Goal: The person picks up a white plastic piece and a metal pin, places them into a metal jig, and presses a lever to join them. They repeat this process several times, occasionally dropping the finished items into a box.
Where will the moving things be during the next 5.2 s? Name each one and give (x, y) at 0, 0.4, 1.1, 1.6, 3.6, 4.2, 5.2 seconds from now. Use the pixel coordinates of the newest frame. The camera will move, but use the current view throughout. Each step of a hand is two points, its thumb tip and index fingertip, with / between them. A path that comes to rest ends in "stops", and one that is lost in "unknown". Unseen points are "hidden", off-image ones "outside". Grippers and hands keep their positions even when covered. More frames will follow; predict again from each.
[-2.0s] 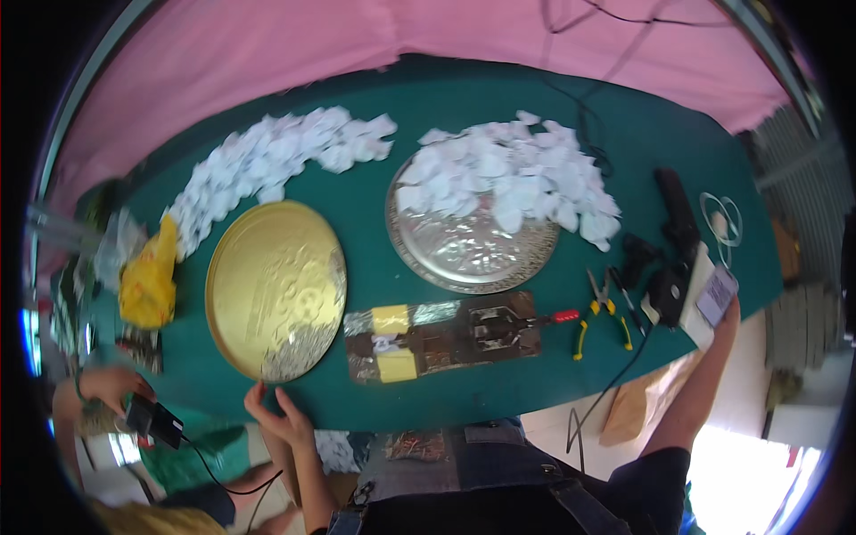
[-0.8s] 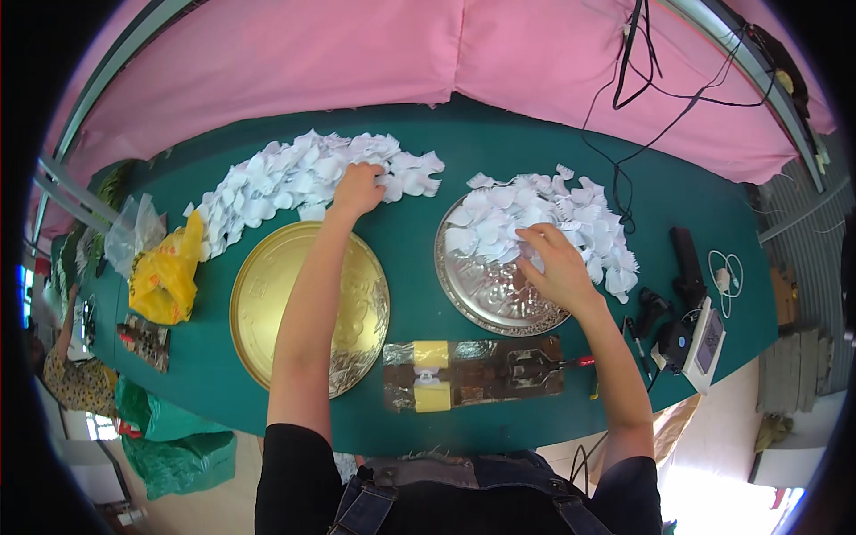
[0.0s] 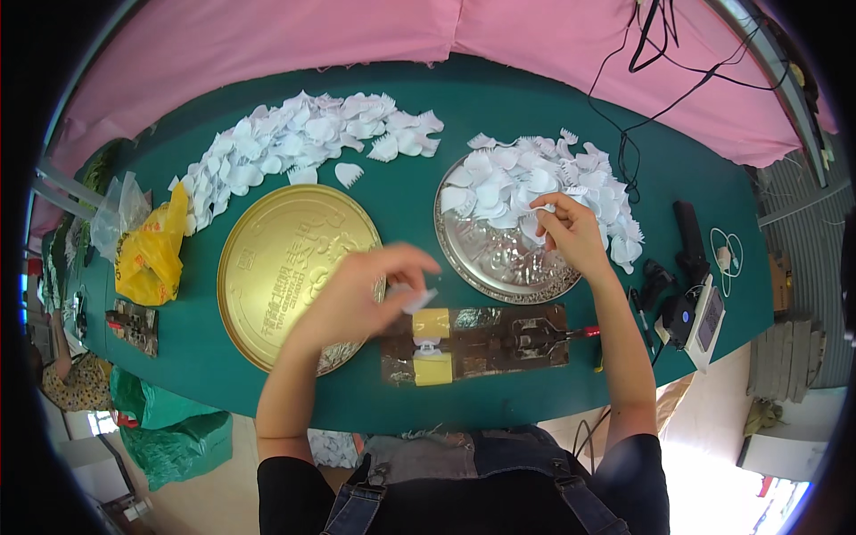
white plastic claw clip: (428, 349) (428, 349) (429, 349) (412, 363) hidden hidden hidden
white plastic clip half: (419, 298) hidden hidden hidden (430, 362) (432, 352) (438, 351)
left hand: (413, 296)/(430, 275) (440, 365)/(461, 342) (427, 368)/(431, 341) (410, 373)/(397, 353) (426, 364)/(424, 357) (427, 354)/(414, 305) (432, 356)/(437, 337)
right hand: (538, 215)/(532, 208) (523, 239)/(523, 216) (556, 296)/(564, 297) (568, 316)/(571, 315) (515, 236)/(515, 226) (430, 345)/(421, 330) (373, 270)/(375, 265)

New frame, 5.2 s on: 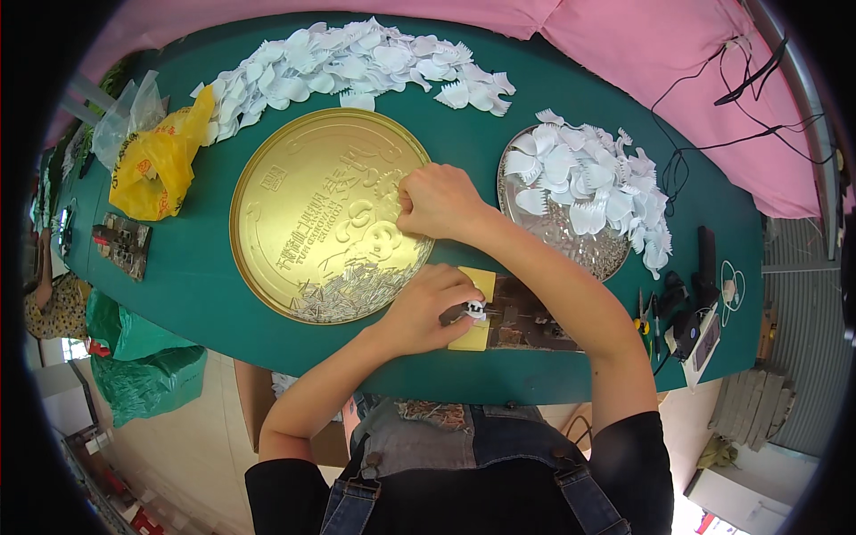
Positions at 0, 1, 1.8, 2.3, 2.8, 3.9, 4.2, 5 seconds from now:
thin metal pin: (401, 207) (483, 309) hidden hidden hidden hidden hidden hidden
right hand: (416, 217)/(419, 212) (494, 315)/(495, 310) (479, 307)/(478, 298) (565, 252)/(567, 243) (567, 233)/(570, 225) (589, 258)/(592, 251) (585, 253)/(587, 252) (481, 309)/(484, 305)

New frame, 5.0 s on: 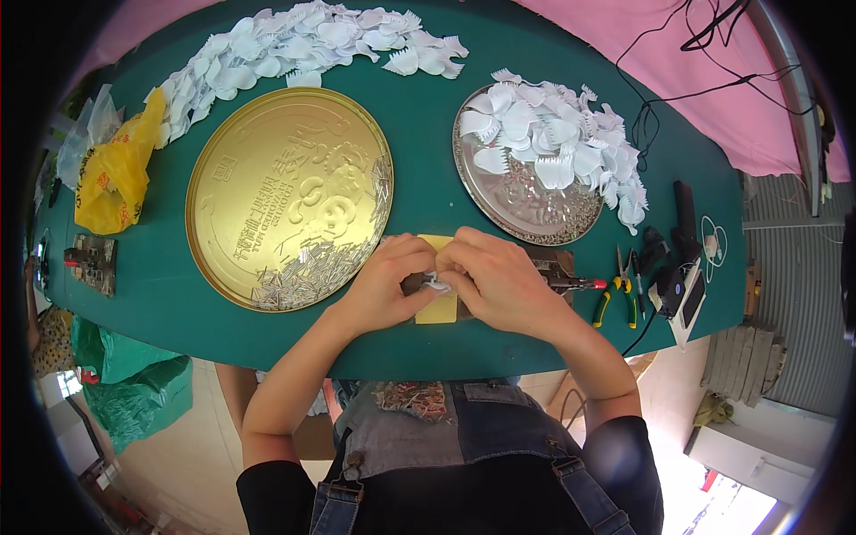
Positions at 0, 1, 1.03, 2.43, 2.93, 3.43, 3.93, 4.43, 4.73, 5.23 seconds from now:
red-handled jig lever: (598, 284) (598, 284) (598, 284) (619, 286) (598, 285) stops
white plastic clip half: (437, 286) (431, 285) (431, 285) (431, 281) (426, 287) (166, 321) hidden hidden hidden hidden
white plastic clip half: (433, 276) (432, 277) (431, 277) (431, 271) (427, 269) (171, 306) hidden hidden hidden hidden
white plastic clip half: hidden hidden hidden hidden hidden hidden hidden hidden (380, 62) (413, 70)
left hand: (436, 293)/(438, 272) (427, 291)/(439, 272) (428, 292)/(439, 273) (436, 290)/(440, 269) (427, 282)/(422, 267) (146, 324)/(147, 305) (192, 378)/(186, 388) (249, 123)/(249, 106) (373, 78)/(382, 60) (417, 87)/(421, 73)
right hand: (448, 276)/(451, 272) (453, 303)/(453, 295) (453, 302)/(452, 293) (614, 268)/(610, 246) (688, 287)/(704, 295) (681, 277)/(702, 294) (705, 271)/(723, 283) (663, 216)/(666, 184) (578, 220)/(574, 194) (491, 181)/(484, 160)

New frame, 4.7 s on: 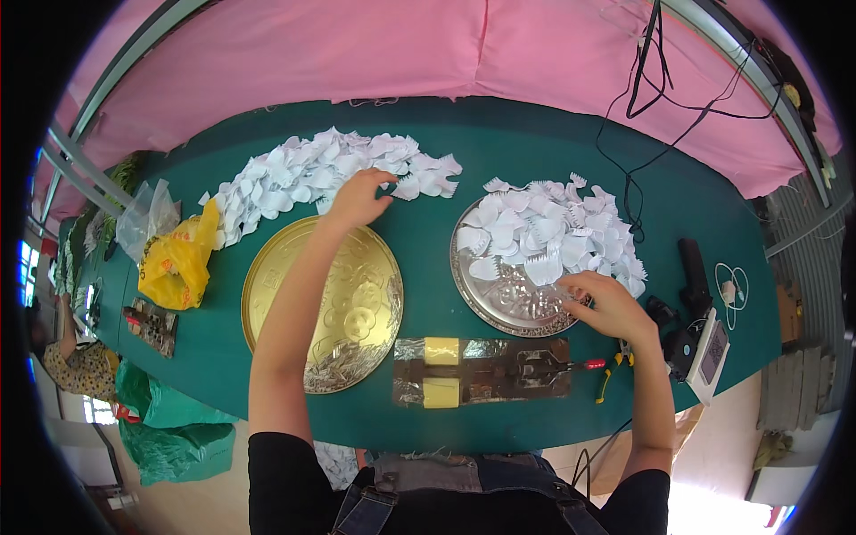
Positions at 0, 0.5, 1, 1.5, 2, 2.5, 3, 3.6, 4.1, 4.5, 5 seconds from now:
white plastic clip half: (389, 186) (412, 196) (426, 282) (444, 379) stops
white plastic clip half: (483, 269) (482, 271) (484, 272) (458, 340) (451, 353) (437, 366) stops
thin metal pin: hidden hidden hidden hidden hidden hidden hidden (384, 302) (450, 368) (451, 367) hidden
left hand: (385, 201)/(391, 184) (417, 210)/(418, 198) (438, 386)/(448, 379) (438, 382)/(436, 375) (434, 381)/(439, 364) (441, 380)/(433, 355) (441, 381)/(435, 357) (448, 381)/(444, 360) stops
right hand: (567, 307)/(562, 284) (487, 284)/(480, 266) (484, 279)/(481, 264) (467, 341)/(457, 329) (461, 351)/(453, 341) (447, 367)/(440, 360) (424, 326)/(421, 319) (399, 309)/(399, 303) (457, 373)/(457, 369) (461, 374)/(461, 368) (458, 370)/(458, 361)

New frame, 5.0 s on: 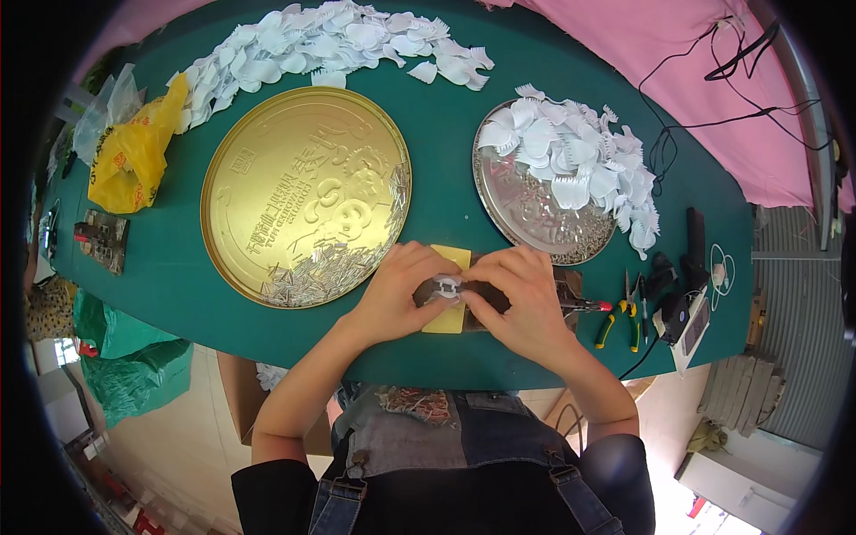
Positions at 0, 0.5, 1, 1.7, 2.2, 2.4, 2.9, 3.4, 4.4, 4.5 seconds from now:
white plastic clip half: (448, 282) (465, 246) (479, 203) hidden hidden hidden hidden hidden hidden hidden
white plastic clip half: hidden hidden hidden (534, 152) (533, 153) (465, 236) (445, 282) stops
left hand: (449, 302)/(455, 276) (451, 300)/(454, 236) (449, 298)/(455, 262) (448, 301)/(452, 268) (448, 299)/(452, 266) (447, 300)/(454, 244) (450, 298)/(450, 263) (446, 301)/(445, 281) stops
right hand: (470, 292)/(472, 281) (479, 247)/(483, 245) (491, 181)/(491, 183) (546, 164)/(548, 150) (536, 152)/(543, 143) (482, 230)/(487, 226) (459, 287)/(456, 282) (506, 238)/(504, 230) (568, 216)/(571, 205) (569, 223)/(571, 213)

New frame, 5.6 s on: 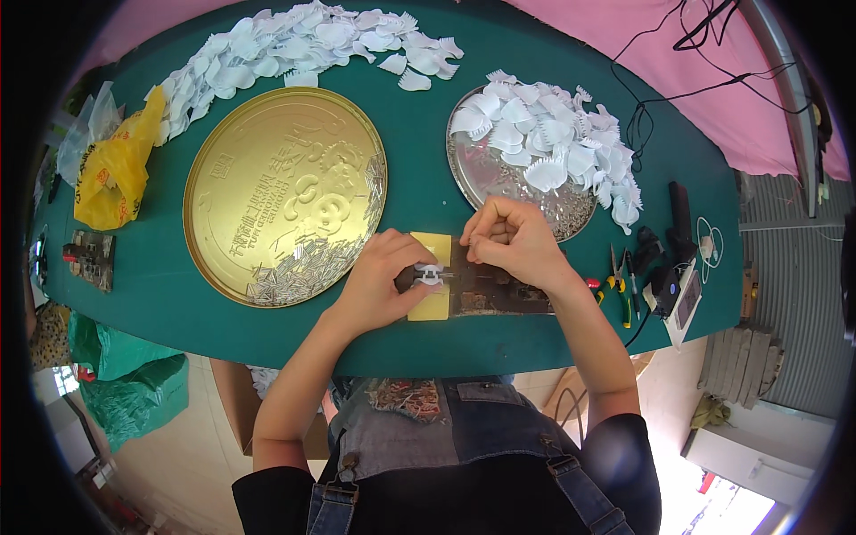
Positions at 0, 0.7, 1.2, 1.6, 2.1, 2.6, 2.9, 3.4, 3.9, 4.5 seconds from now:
right hand: (470, 244)/(476, 239) (444, 270)/(441, 265) (437, 275)/(439, 270) (436, 278)/(439, 272) (441, 287)/(436, 276) (438, 289)/(434, 278) (443, 291)/(433, 274) (453, 278)/(445, 260) (545, 269)/(543, 257) (560, 263)/(559, 258)

